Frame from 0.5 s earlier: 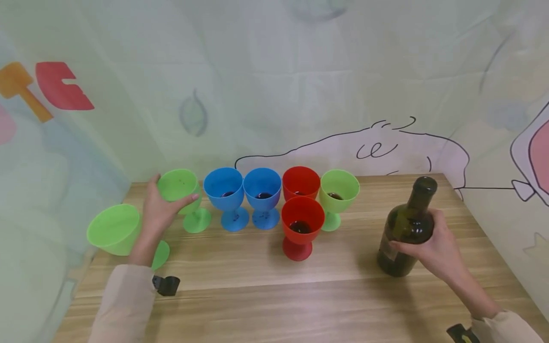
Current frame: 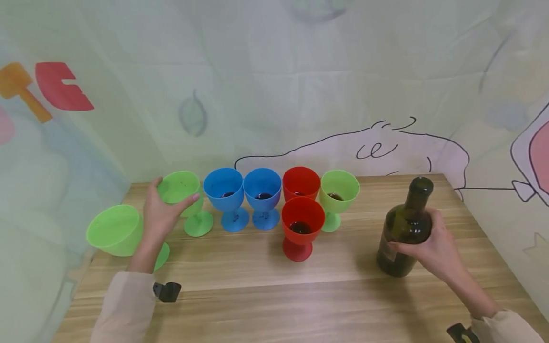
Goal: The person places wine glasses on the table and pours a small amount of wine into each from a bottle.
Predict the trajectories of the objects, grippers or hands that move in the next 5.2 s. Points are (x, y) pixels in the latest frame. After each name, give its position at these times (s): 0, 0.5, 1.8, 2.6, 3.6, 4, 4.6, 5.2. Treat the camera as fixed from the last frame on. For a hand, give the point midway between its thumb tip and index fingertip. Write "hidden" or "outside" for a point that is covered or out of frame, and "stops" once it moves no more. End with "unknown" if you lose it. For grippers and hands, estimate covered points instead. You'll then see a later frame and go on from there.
green plastic goblet: (183, 201) (185, 206) (262, 237) (272, 241) (273, 241) stops
dark green wine bottle: (406, 230) (405, 231) (389, 229) (390, 223) (394, 213) stops
right hand: (393, 226) (392, 226) (371, 228) (358, 220) (354, 210) stops

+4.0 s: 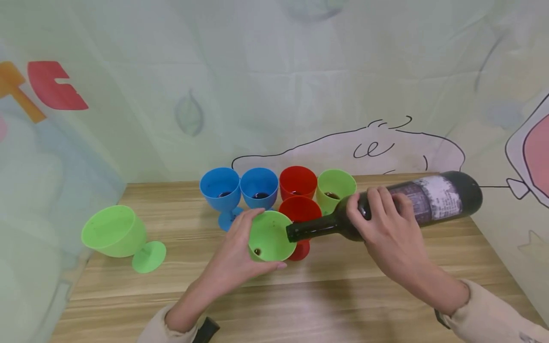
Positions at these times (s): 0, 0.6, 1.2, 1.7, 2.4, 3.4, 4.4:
green plastic goblet: (270, 241) (271, 242) (271, 243) (272, 242) (272, 244) (269, 243) (257, 229)
dark green wine bottle: (391, 208) (392, 209) (392, 210) (392, 210) (388, 219) (370, 235) (383, 224)
left hand: (265, 234) (267, 235) (266, 236) (267, 236) (269, 238) (265, 236) (247, 218)
right hand: (350, 204) (350, 205) (349, 207) (349, 207) (350, 216) (347, 233) (367, 220)

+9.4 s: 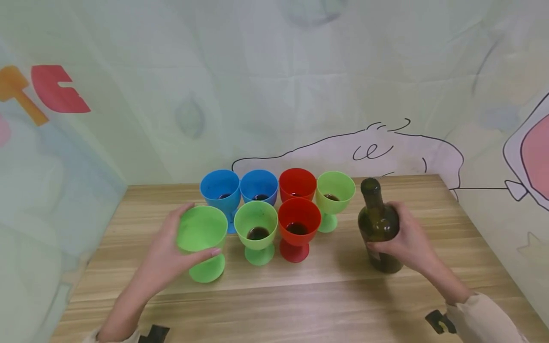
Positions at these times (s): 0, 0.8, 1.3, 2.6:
green plastic goblet: (203, 239) (223, 254) (269, 263) (283, 256)
dark green wine bottle: (380, 228) (367, 227) (364, 230) (393, 214)
left hand: (197, 223) (222, 237) (264, 251) (278, 248)
right hand: (365, 225) (350, 228) (344, 231) (356, 217)

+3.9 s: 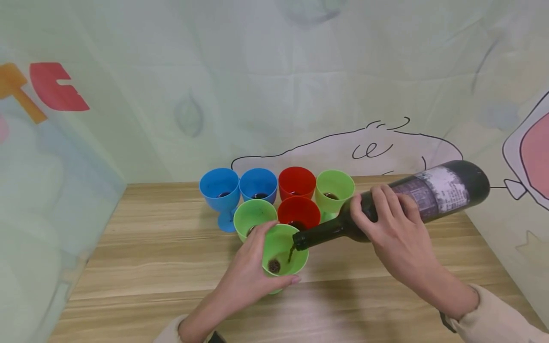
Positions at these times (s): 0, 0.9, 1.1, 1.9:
right hand: (355, 207) (353, 216) (353, 217) (353, 221)

